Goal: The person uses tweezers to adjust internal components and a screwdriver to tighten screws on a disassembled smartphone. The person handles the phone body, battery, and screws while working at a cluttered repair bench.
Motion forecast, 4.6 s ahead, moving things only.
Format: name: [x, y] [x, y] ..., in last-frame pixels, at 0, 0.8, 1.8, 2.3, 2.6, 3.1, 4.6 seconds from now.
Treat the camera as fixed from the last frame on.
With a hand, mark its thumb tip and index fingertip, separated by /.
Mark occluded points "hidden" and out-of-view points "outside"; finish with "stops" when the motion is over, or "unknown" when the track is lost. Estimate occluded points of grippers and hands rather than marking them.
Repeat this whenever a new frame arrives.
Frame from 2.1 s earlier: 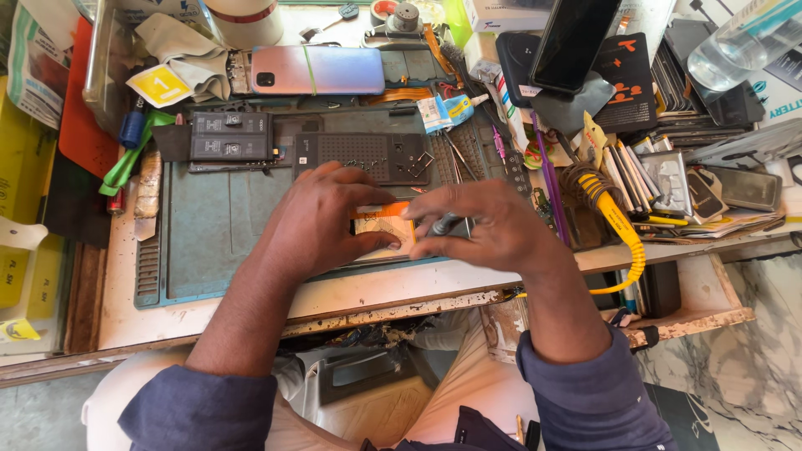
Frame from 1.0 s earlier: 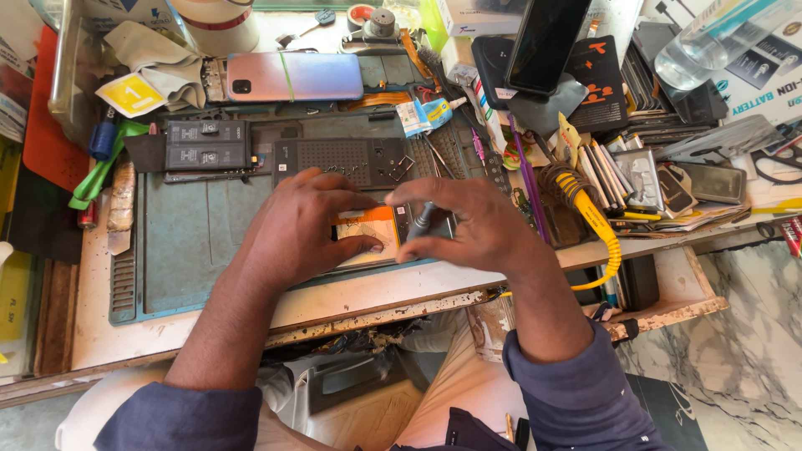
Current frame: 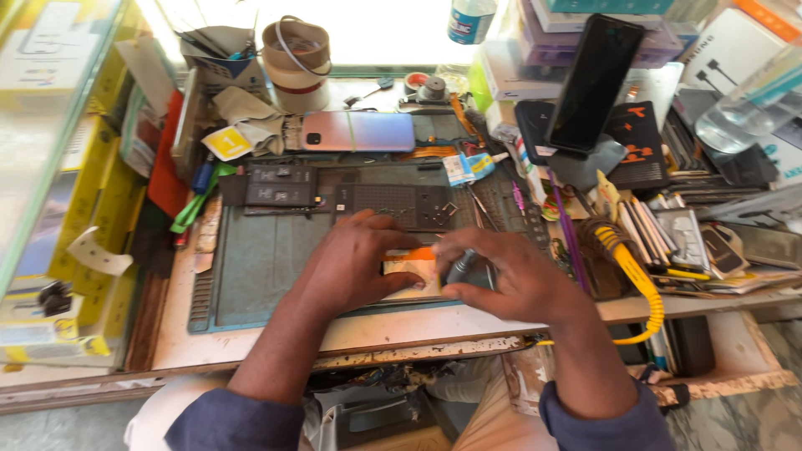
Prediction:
silver precision screwdriver: [461, 266] [454, 272] [466, 190] [444, 204] [440, 207] [438, 208] [437, 216]
left hand: [412, 285]/[414, 248] [407, 291]/[406, 256] [407, 259]/[397, 242] [375, 235]/[378, 224] [374, 235]/[379, 226] [380, 239]/[379, 228] [388, 239]/[388, 231]
right hand: [447, 294]/[441, 247] [441, 303]/[432, 253] [448, 199]/[469, 167] [438, 214]/[447, 185] [435, 218]/[444, 197] [435, 217]/[442, 199] [428, 226]/[444, 202]

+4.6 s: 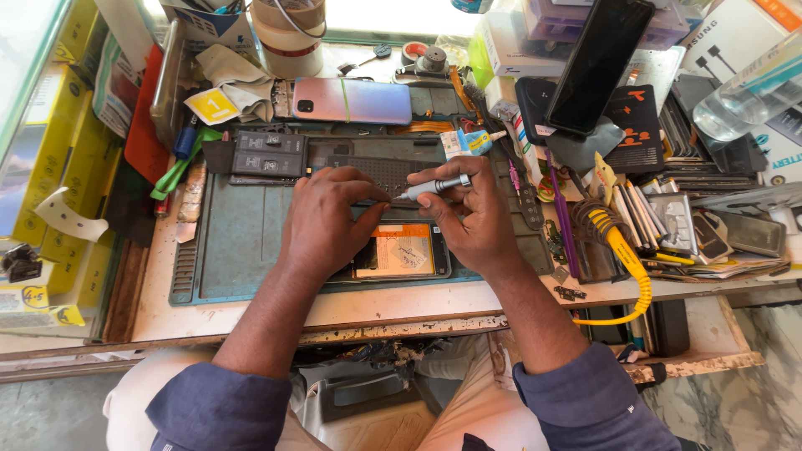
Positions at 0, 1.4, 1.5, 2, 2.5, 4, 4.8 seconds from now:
silver precision screwdriver: [434, 188] [450, 202] [428, 201] [370, 224] [378, 241] [386, 233] [387, 238]
left hand: [382, 210]/[382, 202] [310, 262]/[317, 207] [305, 282]/[314, 213] [321, 280]/[335, 212] [338, 280]/[337, 211] stops
right hand: [424, 198]/[441, 173] [435, 210]/[449, 163] [413, 216]/[424, 163] [364, 236]/[356, 193] [372, 253]/[360, 220] [373, 268]/[361, 211] [379, 268]/[366, 215]

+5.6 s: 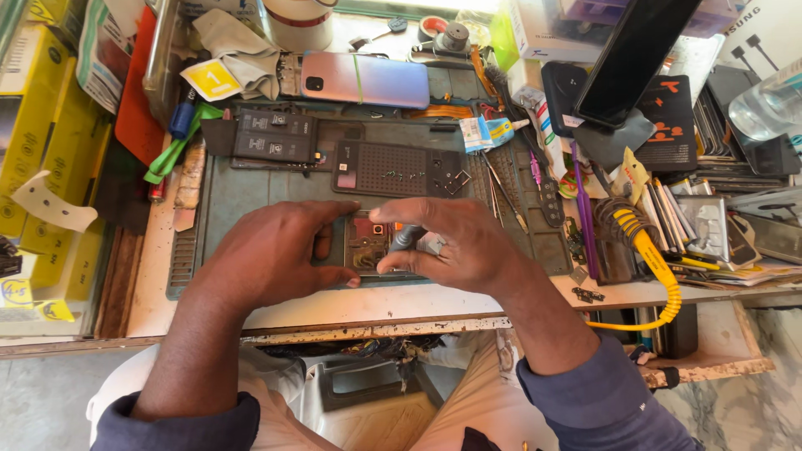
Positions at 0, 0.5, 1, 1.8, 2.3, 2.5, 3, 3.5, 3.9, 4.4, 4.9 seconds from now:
silver precision screwdriver: [403, 238] [406, 241] [422, 217] [468, 148] [425, 170] [425, 170] [438, 161] [447, 155] [448, 154] [452, 151] [453, 150]
opened smartphone body with orange strip: [410, 246] [414, 247] [419, 245] [433, 245] stops
left hand: [353, 287]/[353, 203] [351, 285]/[359, 203] [362, 286]/[360, 205] [372, 287]/[369, 204] [381, 291]/[371, 203] [383, 292]/[371, 204] [376, 214]/[364, 166] [369, 221]/[363, 195] [395, 228]/[399, 171] [398, 227]/[393, 164] [388, 213]/[389, 174]
right hand: [390, 270]/[378, 210] [389, 271]/[380, 214] [420, 242]/[408, 178] [458, 164]/[476, 113] [423, 181]/[432, 160] [423, 182]/[432, 160] [434, 176]/[450, 150] [443, 169]/[459, 145] [447, 166]/[465, 142] stops

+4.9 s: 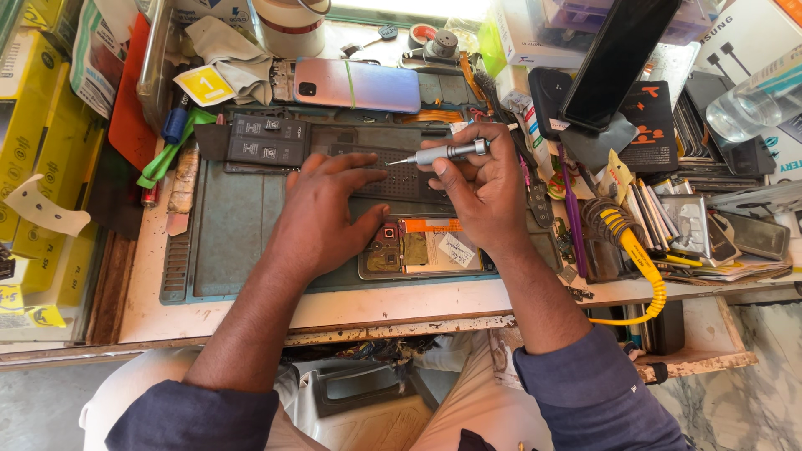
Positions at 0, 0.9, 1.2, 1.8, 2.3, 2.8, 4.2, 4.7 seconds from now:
silver precision screwdriver: [444, 153] [443, 154] [442, 155] [437, 164] [438, 166] [394, 192] [379, 182] [386, 177]
left hand: [381, 215]/[381, 177] [379, 218]/[380, 178] [369, 196]/[368, 178] [374, 195]/[375, 183] [379, 199]/[381, 186] [341, 264]/[346, 225] stops
right hand: [440, 163]/[459, 141] [441, 162]/[460, 140] [441, 163]/[460, 140] [436, 172]/[452, 143] [435, 179]/[453, 138] [393, 205]/[389, 150] [364, 207]/[358, 146] [371, 200]/[372, 138]

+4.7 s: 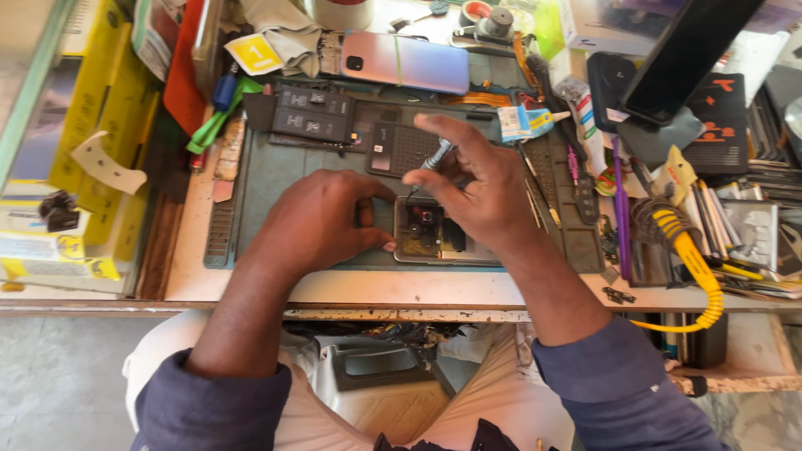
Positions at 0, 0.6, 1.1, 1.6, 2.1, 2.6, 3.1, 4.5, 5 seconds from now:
silver precision screwdriver: [434, 160] [427, 162] [423, 169] [425, 171] [489, 126] [454, 141] [460, 148] [458, 156] [459, 158]
left hand: [379, 245]/[387, 205] [382, 250]/[383, 208] [383, 251]/[385, 206] [382, 253]/[384, 208] [385, 255]/[385, 207] [386, 254]/[388, 207] [392, 224]/[383, 193] [392, 183]/[390, 173] [395, 184]/[395, 176]
right hand: [415, 182]/[423, 118] [410, 186]/[420, 115] [410, 193]/[417, 126] [413, 192]/[418, 124] [468, 135]/[503, 83] [447, 151]/[464, 126] [450, 160]/[476, 126] [450, 168]/[479, 131] [449, 170]/[480, 129]

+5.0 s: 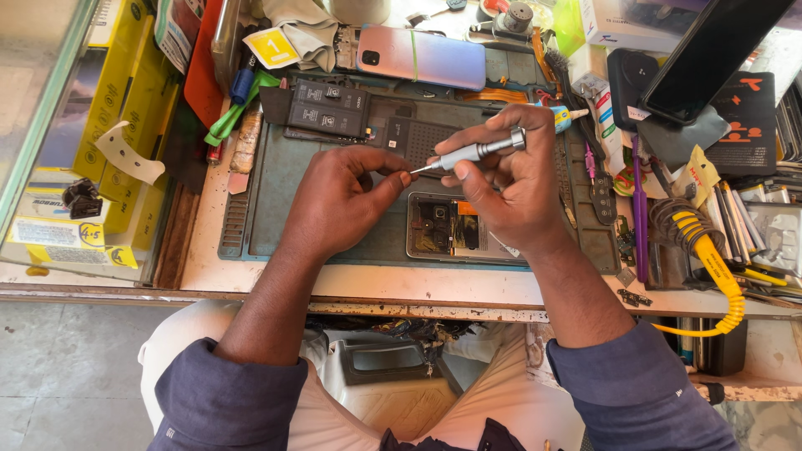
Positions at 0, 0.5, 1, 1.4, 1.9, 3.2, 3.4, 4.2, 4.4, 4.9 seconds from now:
silver precision screwdriver: [474, 152] [480, 148] [476, 153] [456, 172] [437, 178] [433, 176] [431, 177] [429, 179] [435, 172] [505, 115]
left hand: [409, 177]/[408, 170] [414, 182]/[415, 175] [413, 194]/[419, 178] [398, 213]/[400, 182] [398, 217]/[403, 192] [400, 214]/[400, 190] [398, 214]/[392, 193] [398, 213]/[398, 189] stops
right hand: [463, 164]/[496, 122] [463, 158]/[502, 118] [459, 163]/[494, 121] [435, 186]/[453, 136] [430, 199]/[424, 137] [413, 196]/[409, 138] [425, 195]/[414, 138] [420, 199]/[411, 143] [424, 194]/[420, 132] [494, 126]/[518, 81]

